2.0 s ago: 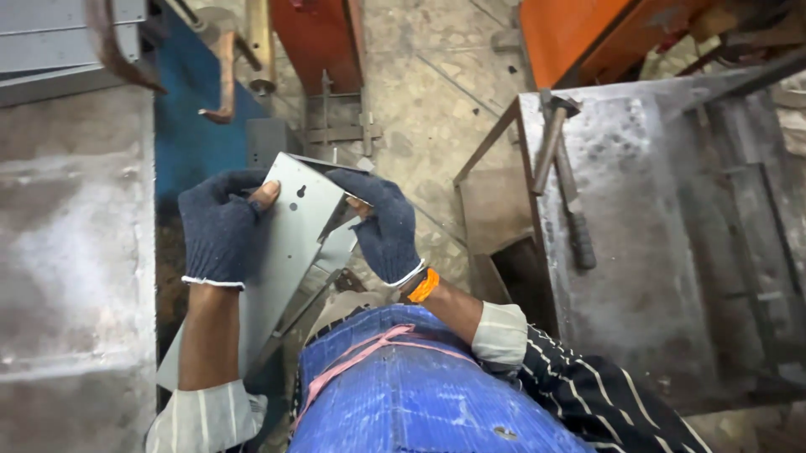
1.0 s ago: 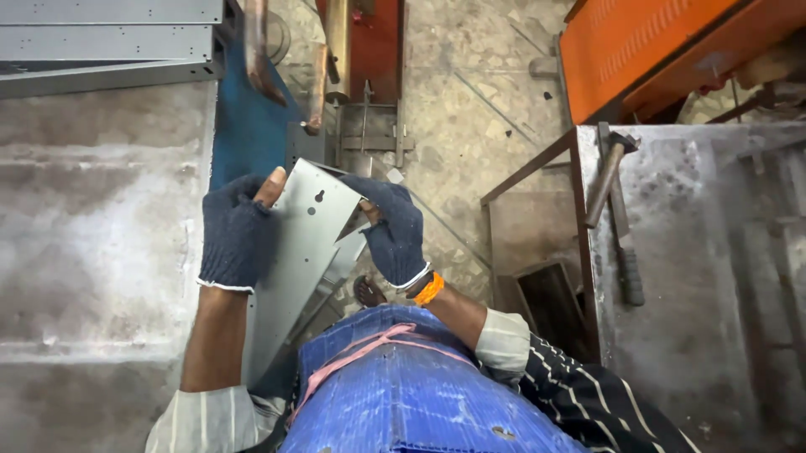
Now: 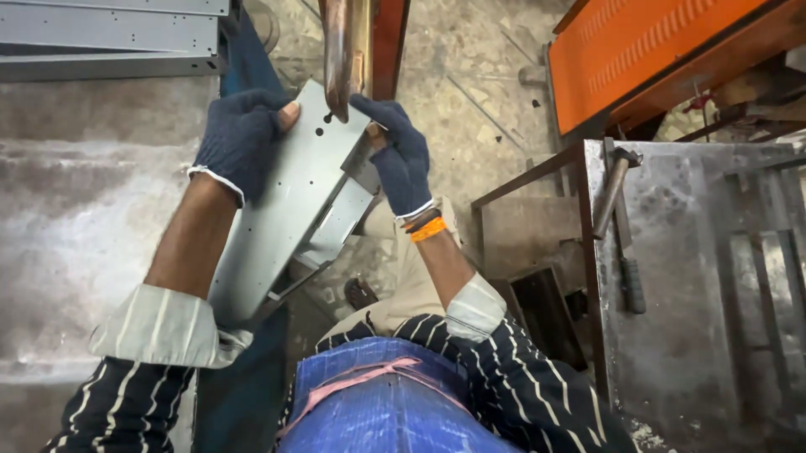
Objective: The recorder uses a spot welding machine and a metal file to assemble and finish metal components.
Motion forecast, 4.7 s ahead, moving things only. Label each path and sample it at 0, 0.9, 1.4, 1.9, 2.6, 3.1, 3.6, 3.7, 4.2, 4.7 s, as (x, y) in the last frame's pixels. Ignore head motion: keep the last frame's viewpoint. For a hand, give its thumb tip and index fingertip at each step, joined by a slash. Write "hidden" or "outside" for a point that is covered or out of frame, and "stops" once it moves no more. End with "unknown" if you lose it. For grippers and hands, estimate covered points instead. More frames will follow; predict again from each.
grey sheet metal frame: (292, 208) (300, 221) (303, 226) (301, 231) (304, 218) (300, 209) (240, 193) (241, 191) (252, 193) (265, 252)
left hand: (296, 105)/(294, 114) (294, 115)/(286, 142) (296, 115)/(288, 149) (305, 128)/(295, 140) (303, 96)/(281, 147) (299, 83)/(286, 134) (293, 68)/(282, 90) (292, 69)/(284, 87) (282, 63)/(279, 96) (263, 138)/(280, 153)
right hand: (369, 125)/(355, 101) (371, 139)/(361, 122) (340, 188)/(369, 130) (338, 178)/(367, 127) (354, 175)/(377, 122) (353, 171)/(377, 124) (337, 205)/(362, 143) (338, 207)/(362, 144) (357, 180)/(366, 140) (372, 210)/(367, 187)

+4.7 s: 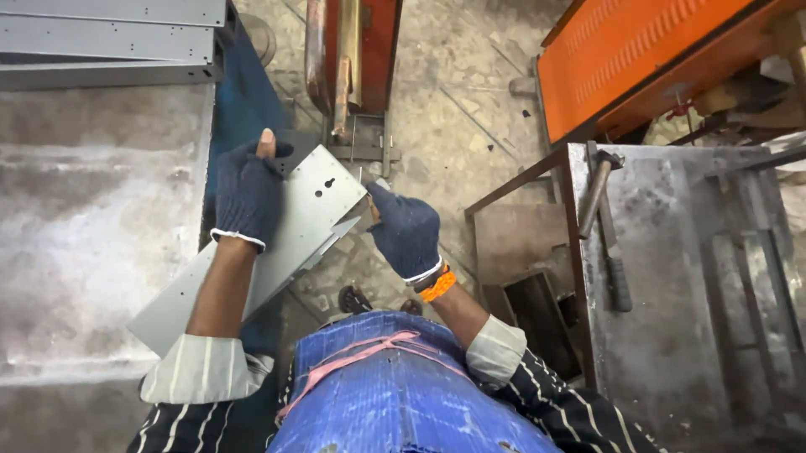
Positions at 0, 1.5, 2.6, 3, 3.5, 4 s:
grey sheet metal frame: (271, 245) (453, 243) outside outside outside outside
small flat metal strip: hidden (480, 141) (577, 248) (584, 259) (573, 257) (544, 254)
left hand: (271, 133)/(286, 150) (481, 154)/(468, 167) (593, 232)/(590, 240) (596, 237)/(600, 268) (583, 235)/(589, 271) (550, 232)/(562, 256)
right hand: (375, 206)/(371, 183) (479, 305)/(499, 298) (803, 260)/outside outside outside (579, 232)/(602, 236)

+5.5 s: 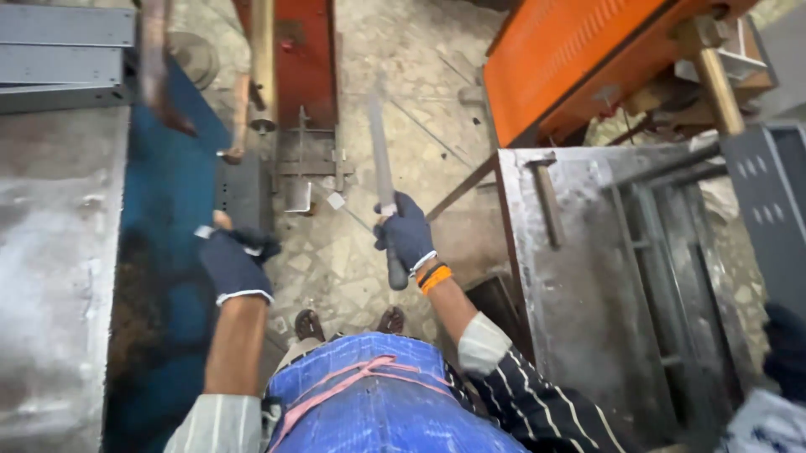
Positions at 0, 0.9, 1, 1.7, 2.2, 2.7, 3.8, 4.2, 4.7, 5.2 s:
flat metal file with dark handle: (384, 182) (224, 177) (218, 169) (232, 166) (243, 150) (245, 163) (240, 151) (226, 145) (218, 129) (204, 92)
small flat metal strip: (224, 240) (184, 78) (193, 81) (209, 66) (222, 41) (230, 73) (230, 65) (218, 65) (220, 56) (202, 30)
left hand: (217, 212)/(237, 232) (205, 71)/(225, 86) (211, 75)/(232, 91) (227, 62)/(256, 78) (261, 55)/(267, 65) (263, 90)/(278, 91) (253, 68)/(270, 86) (239, 62)/(257, 74) (242, 73)/(248, 58) (226, 21)/(241, 37)
right hand: (382, 216)/(382, 195) (235, 208)/(236, 199) (239, 203)/(235, 197) (249, 200)/(240, 213) (258, 178)/(252, 205) (256, 202)/(248, 227) (271, 199)/(264, 220) (262, 199)/(256, 220) (263, 188)/(257, 213) (265, 150)/(263, 168)

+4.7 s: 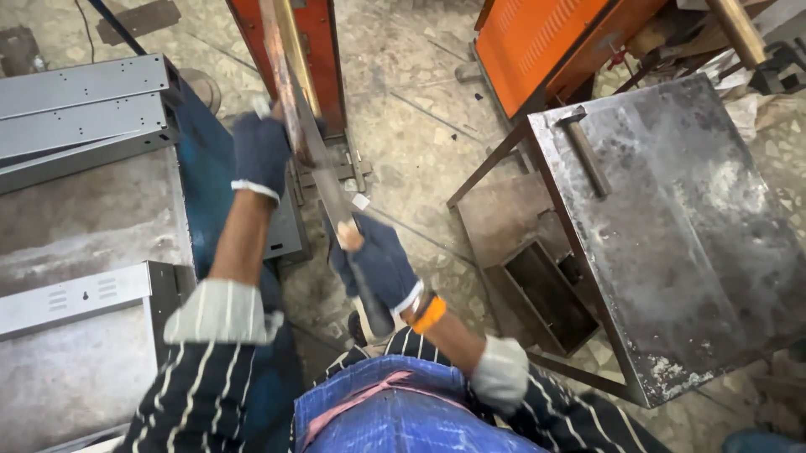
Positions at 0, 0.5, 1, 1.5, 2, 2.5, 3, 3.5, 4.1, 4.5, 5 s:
grey sheet metal frame: (82, 359) (82, 359) (82, 359) (82, 359) (82, 359) (82, 359) (82, 359) (82, 359) (34, 426) (52, 408) (164, 379)
flat metal file with dark handle: (330, 191) (310, 162) (339, 153) (292, 175) (261, 239) (520, 193) (559, 193) (537, 194) (535, 217) stops
small flat metal strip: (262, 107) (242, 86) (261, 173) (249, 204) (207, 253) (405, 213) (392, 208) (328, 229) hidden hidden hidden
left hand: (284, 117)/(286, 102) (263, 72)/(278, 84) (273, 155)/(284, 163) (248, 180)/(252, 179) (211, 226)/(220, 227) (419, 196)/(429, 195) (418, 202)/(426, 213) (340, 234)/(348, 238) (145, 345)/(134, 356) (188, 330)/(178, 338) (349, 256)/(351, 253)
right hand: (343, 226)/(339, 250) (338, 190)/(333, 206) (447, 187)/(442, 155) (418, 165)/(401, 135) (363, 217)/(352, 200) (504, 233)/(513, 214) (540, 217)/(542, 216) (520, 211)/(533, 204) (272, 315)/(266, 300) (312, 292)/(308, 281) (353, 250)/(347, 250)

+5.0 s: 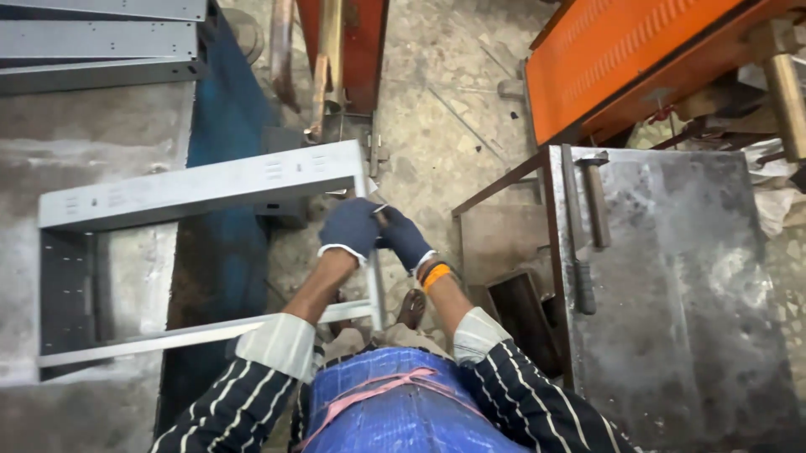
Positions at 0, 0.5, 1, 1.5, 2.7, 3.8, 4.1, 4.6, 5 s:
grey sheet metal frame: (208, 258) (430, 212) (448, 224) (390, 220) (246, 186) (126, 211) (104, 244) (107, 219) (127, 220)
small flat metal strip: hidden hidden (342, 195) (305, 225) hidden (262, 154) (278, 127) (277, 129) (280, 120)
left hand: (372, 218)/(374, 215) (415, 172)/(414, 179) (368, 213)/(379, 237) (315, 221)/(341, 232) (326, 162)/(307, 103) (269, 157)/(271, 155) (288, 123)/(282, 116) (282, 130)/(289, 115) (286, 121)/(296, 108)
right hand: (376, 213)/(369, 212) (437, 190)/(411, 180) (404, 208)/(382, 193) (348, 162)/(331, 162) (324, 205)/(359, 115) (346, 207)/(362, 121) stops

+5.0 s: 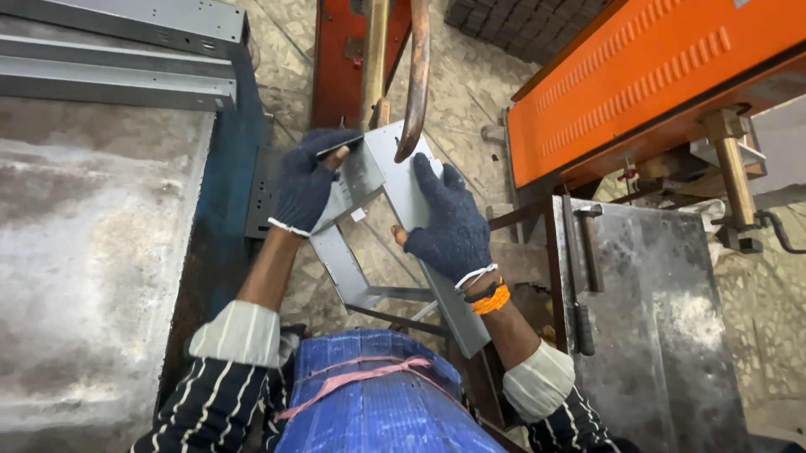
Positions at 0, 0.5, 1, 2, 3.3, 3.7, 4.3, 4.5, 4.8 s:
grey sheet metal frame: (397, 239) (396, 244) (400, 242) (398, 235) (409, 236) (413, 240) stops
small flat metal strip: (339, 146) (355, 143) (359, 140) hidden hidden hidden hidden hidden hidden
left hand: (346, 148)/(354, 137) (366, 143)/(372, 123) (369, 132)/(359, 110) (380, 124)/(386, 122) (398, 160)/(359, 128) (396, 165)/(360, 137) (381, 177)/(363, 144) (376, 183)/(364, 144) (381, 192)/(371, 146)

